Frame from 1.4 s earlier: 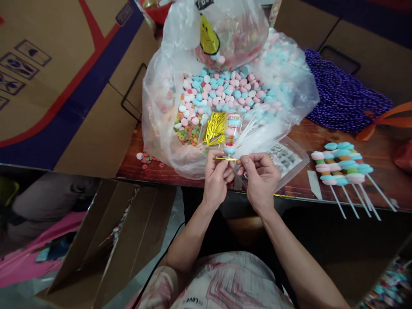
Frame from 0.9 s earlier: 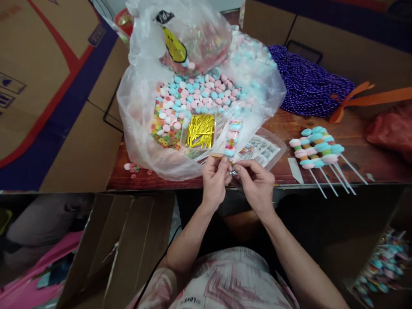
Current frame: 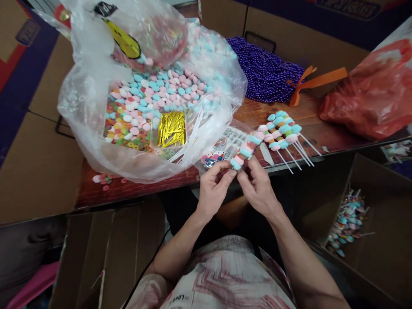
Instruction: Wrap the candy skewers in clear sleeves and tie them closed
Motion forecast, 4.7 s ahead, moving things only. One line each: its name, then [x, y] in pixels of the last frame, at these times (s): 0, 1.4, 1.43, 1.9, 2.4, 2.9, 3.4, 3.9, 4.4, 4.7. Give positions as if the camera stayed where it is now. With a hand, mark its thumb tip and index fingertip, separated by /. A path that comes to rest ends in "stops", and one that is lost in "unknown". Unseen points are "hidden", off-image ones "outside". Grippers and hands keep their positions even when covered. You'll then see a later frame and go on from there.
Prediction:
wrapped candy skewer: [248, 149] [274, 177] [276, 175] [303, 183] hidden hidden hidden hidden hidden hidden
clear printed sleeve: hidden hidden hidden hidden hidden hidden [228, 157] [244, 159] [257, 168] [252, 176]
gold twist tie: [234, 171] [273, 187] [274, 187] [294, 206] hidden hidden hidden hidden hidden hidden
left hand: [238, 171]/[232, 169] [275, 179]/[277, 198] [279, 182]/[278, 198] [291, 201]/[292, 201] [212, 148]/[216, 143] [220, 143]/[218, 148] [233, 141]/[229, 152] [240, 166]/[242, 177] [258, 165]/[248, 166] [247, 162]/[247, 175]
right hand: [237, 169]/[237, 172] [282, 190]/[279, 192] [281, 191]/[278, 193] [296, 209]/[286, 211] [299, 194]/[298, 193] [257, 178]/[252, 177] [224, 165]/[228, 152] [252, 155]/[252, 154] [260, 168]/[259, 168] [265, 170]/[261, 185]

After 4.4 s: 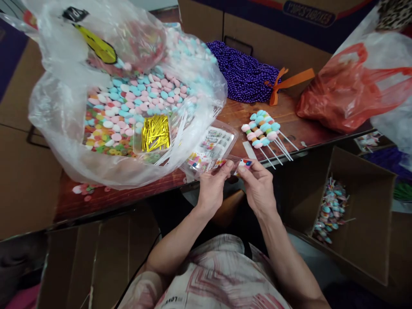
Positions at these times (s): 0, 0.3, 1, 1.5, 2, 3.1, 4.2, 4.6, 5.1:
pink-tipped candy skewer: [251, 136] [251, 136] [251, 136] [251, 136] [258, 133] [245, 165] [245, 164] [240, 167] [237, 173]
clear printed sleeve: [237, 165] [233, 172] [228, 167] [228, 157] [216, 149] [210, 150] [210, 148] [211, 150] [212, 157]
left hand: [236, 162]/[230, 163] [226, 160]/[229, 173] [223, 159]/[218, 167] [215, 148]/[210, 160] [202, 138]/[198, 148] [197, 137]/[195, 148] [200, 135]/[197, 146] [200, 137]/[197, 145] [206, 139]/[203, 147]
right hand: [239, 165]/[240, 165] [245, 166]/[243, 181] [247, 164]/[248, 181] [263, 152]/[257, 164] [269, 150]/[265, 154] [268, 179]/[265, 180] [265, 177]/[263, 180] [263, 183]/[261, 184] [260, 185]/[258, 186]

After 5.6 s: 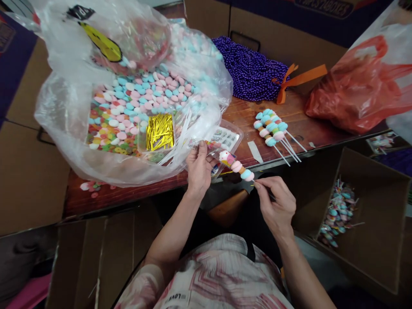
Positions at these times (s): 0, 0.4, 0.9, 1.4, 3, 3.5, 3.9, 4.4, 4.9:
pink-tipped candy skewer: [236, 167] [233, 166] [233, 165] [223, 154] [114, 141] [186, 137] [220, 142] [234, 150] [246, 151]
clear printed sleeve: [218, 154] [221, 157] [222, 157] [223, 154] [114, 141] [186, 137] [220, 142] [234, 150] [246, 151]
gold twist tie: hidden hidden hidden hidden hidden [177, 167] [204, 160] [224, 173] [234, 170]
left hand: [207, 136]/[209, 144] [213, 139]/[215, 147] [220, 144]/[222, 150] [230, 151]/[230, 153] [132, 157]/[137, 162] [180, 154]/[181, 154] unknown
right hand: [257, 183]/[254, 186] [253, 181]/[250, 184] [254, 179]/[250, 185] [241, 174]/[239, 180] [164, 122]/[166, 129] [186, 170]/[189, 171] [211, 163]/[216, 170] [227, 169]/[227, 172] [239, 171]/[238, 178]

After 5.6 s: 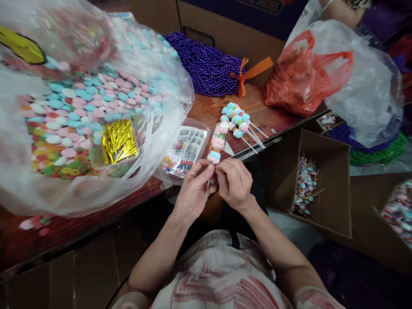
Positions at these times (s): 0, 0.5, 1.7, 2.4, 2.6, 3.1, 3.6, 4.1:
pink-tipped candy skewer: [218, 143] [253, 180] hidden hidden hidden hidden hidden hidden
clear printed sleeve: [218, 143] [253, 180] hidden hidden hidden hidden hidden hidden
clear printed sleeve: hidden hidden hidden [203, 160] [221, 164] [225, 166] [221, 168] [219, 159]
left hand: [218, 165]/[213, 165] [250, 175]/[252, 192] [179, 152]/[182, 144] [201, 151]/[197, 152] [209, 162]/[217, 169] [232, 162]/[229, 164] [218, 158]/[214, 163] [206, 149]/[201, 156]
right hand: [219, 169]/[211, 170] [260, 184]/[256, 188] [269, 179]/[269, 177] [207, 160]/[209, 162] [227, 162]/[228, 166] [239, 171]/[241, 179] [238, 165]/[242, 181] [250, 159]/[244, 162]

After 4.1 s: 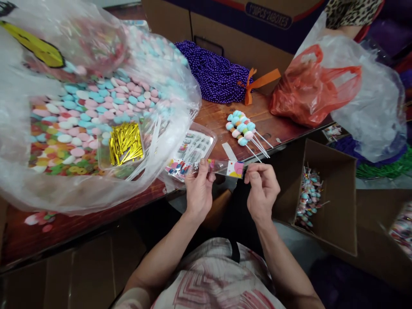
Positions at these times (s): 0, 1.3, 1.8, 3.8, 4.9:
blue-tipped candy skewer: [243, 124] [243, 124] [238, 138] [215, 167] [185, 149]
clear printed sleeve: [223, 167] [193, 150] [191, 147] hidden [186, 151]
left hand: [210, 157]/[205, 163] [171, 141]/[171, 151] [172, 140]/[172, 147] unknown
right hand: [253, 169]/[247, 172] [255, 133]/[256, 138] [258, 153]/[255, 154] [236, 179]/[233, 182] [209, 183]/[207, 191]

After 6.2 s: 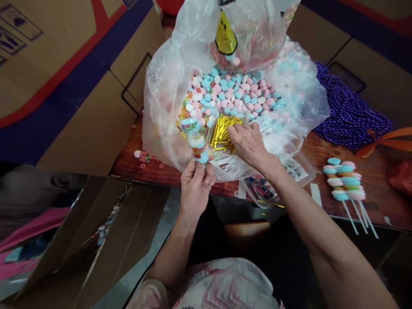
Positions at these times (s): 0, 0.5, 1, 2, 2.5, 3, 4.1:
blue-tipped candy skewer: [196, 142] [203, 135] [277, 162] [331, 204] [335, 199] [340, 263] hidden
clear printed sleeve: [196, 142] [203, 135] [277, 162] [331, 204] [335, 199] [343, 258] hidden
gold twist tie: hidden [235, 123] [261, 184] [304, 219] [310, 217] [359, 245] hidden
left hand: [207, 160]/[209, 162] [211, 156]/[200, 157] [263, 186]/[256, 182] [311, 224]/[299, 218] [317, 220]/[308, 221] [349, 232]/[337, 256] [267, 172]/[268, 174]
right hand: [235, 134]/[229, 136] [245, 127]/[240, 130] [267, 184]/[264, 190] [307, 219]/[305, 225] [313, 226]/[304, 219] [357, 247]/[353, 249] unknown

